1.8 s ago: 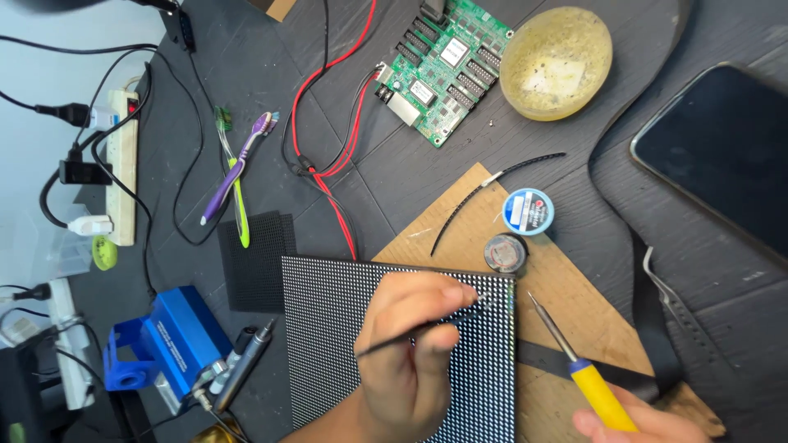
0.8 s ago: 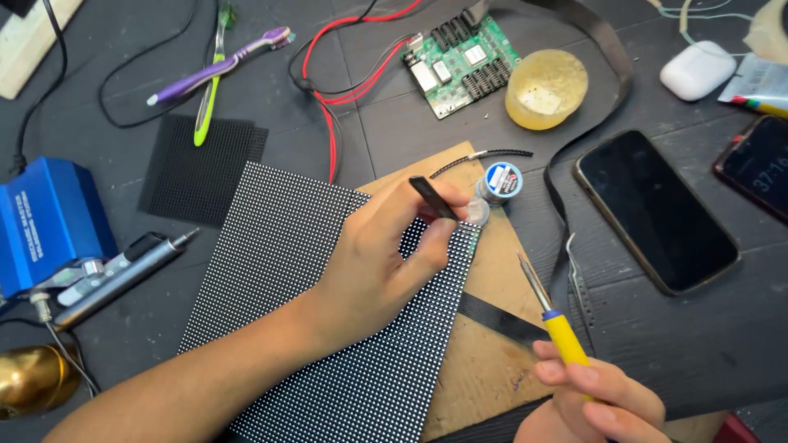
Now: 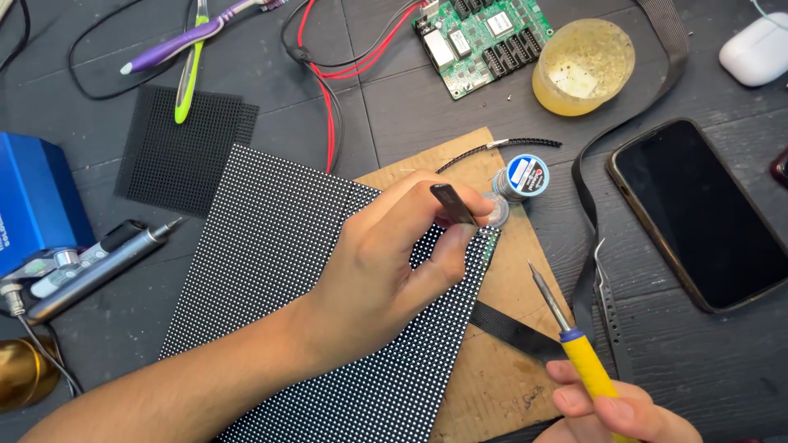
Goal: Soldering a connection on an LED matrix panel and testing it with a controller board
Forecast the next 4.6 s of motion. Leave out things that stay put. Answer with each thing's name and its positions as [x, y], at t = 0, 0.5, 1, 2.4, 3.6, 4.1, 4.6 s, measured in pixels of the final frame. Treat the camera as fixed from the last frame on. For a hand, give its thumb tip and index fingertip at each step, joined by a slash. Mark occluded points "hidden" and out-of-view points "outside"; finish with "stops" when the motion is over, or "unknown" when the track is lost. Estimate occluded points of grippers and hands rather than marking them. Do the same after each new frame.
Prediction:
black straight tweezers: [456, 207] [458, 205] [446, 188] [338, 232] stops
yellow and blue soldering iron: [591, 369] [593, 369] hidden outside hidden outside [401, 218]
blue solder wire spool: [526, 176] [526, 176] [526, 176] [526, 176] [562, 188] [546, 237] [551, 294]
left hand: [467, 231]/[482, 213] [465, 231]/[485, 208] [461, 227]/[480, 199] outside unknown

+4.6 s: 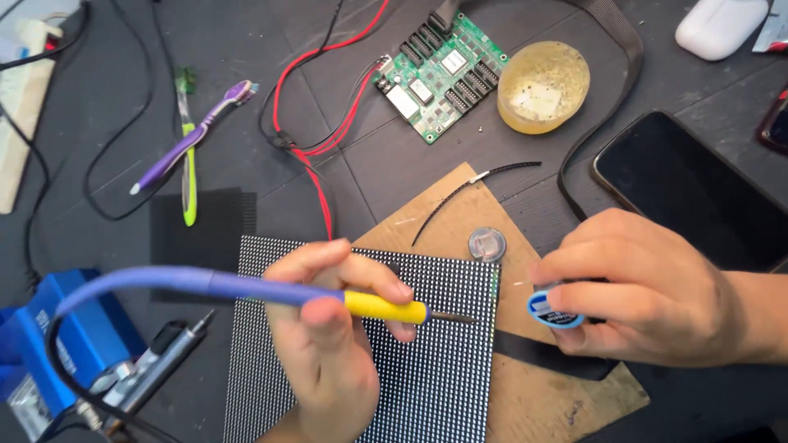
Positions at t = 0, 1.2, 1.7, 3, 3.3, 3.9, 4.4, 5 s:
yellow and blue soldering iron: [382, 308] [406, 279] [408, 277] stops
blue solder wire spool: [557, 308] [533, 293] [529, 291] [527, 292] [532, 296] [548, 304] [548, 301] [546, 298]
left hand: [321, 300]/[342, 256] [387, 289]/[374, 284] [394, 290]/[382, 282] [401, 294]/[388, 286] [402, 297]/[389, 285] [406, 295]/[393, 285] stops
right hand: [551, 330]/[556, 293] [549, 301]/[528, 285] [556, 297]/[525, 281] [547, 295]/[521, 280] [540, 300]/[525, 279] [547, 318]/[546, 279] [544, 315]/[544, 276] [543, 313]/[541, 272]

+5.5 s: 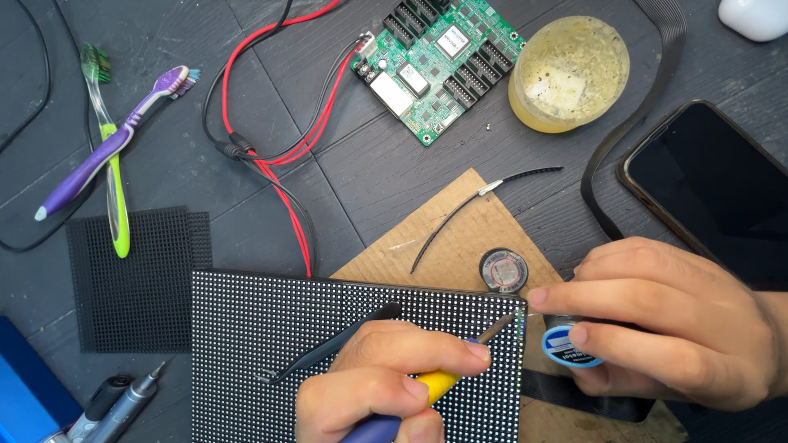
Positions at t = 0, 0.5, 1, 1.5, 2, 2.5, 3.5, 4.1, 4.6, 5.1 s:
right hand: [586, 382]/[579, 332] [585, 373]/[569, 337] [583, 370]/[569, 339] [578, 365]/[569, 338] [589, 377]/[571, 338] stops

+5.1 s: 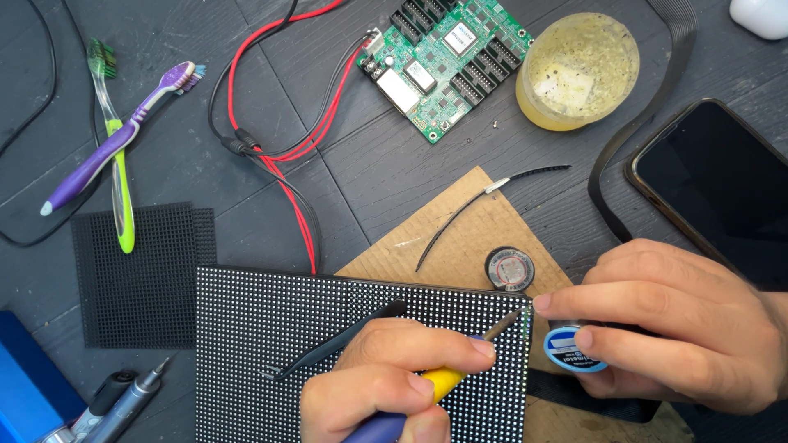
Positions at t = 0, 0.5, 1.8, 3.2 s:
blue solder wire spool: [574, 346] [575, 347] [575, 347] [584, 360]

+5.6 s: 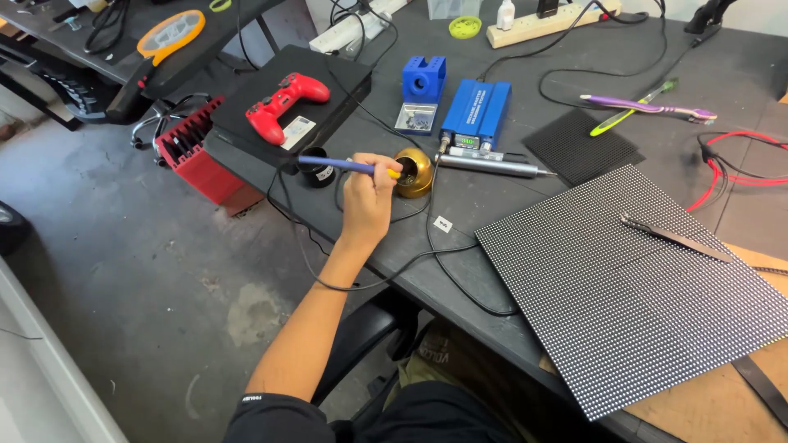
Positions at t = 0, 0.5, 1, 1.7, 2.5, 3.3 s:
black straight tweezers: [675, 239] [675, 239] [675, 239] [679, 240] outside outside
yellow and blue soldering iron: [387, 172] [351, 181] [618, 306] outside outside outside
left hand: [375, 165]/[388, 168] [319, 177]/[336, 175] [585, 362]/[587, 337] [697, 244]/[713, 230] outside outside

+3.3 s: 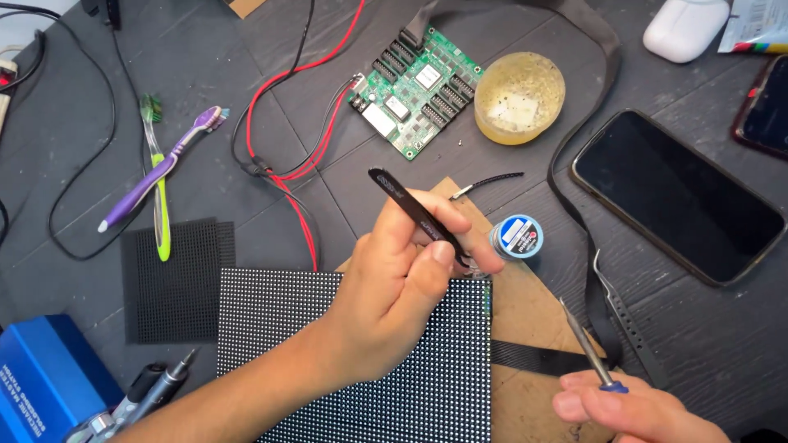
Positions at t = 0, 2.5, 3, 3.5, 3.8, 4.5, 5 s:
black straight tweezers: [422, 218] [457, 215] [455, 217] [460, 227] [459, 228] [464, 230] [468, 231]
yellow and blue soldering iron: [628, 415] hidden [634, 438] stops
left hand: [447, 244]/[464, 224] [466, 253]/[479, 237] [463, 253]/[479, 236] [466, 260]/[481, 239] stops

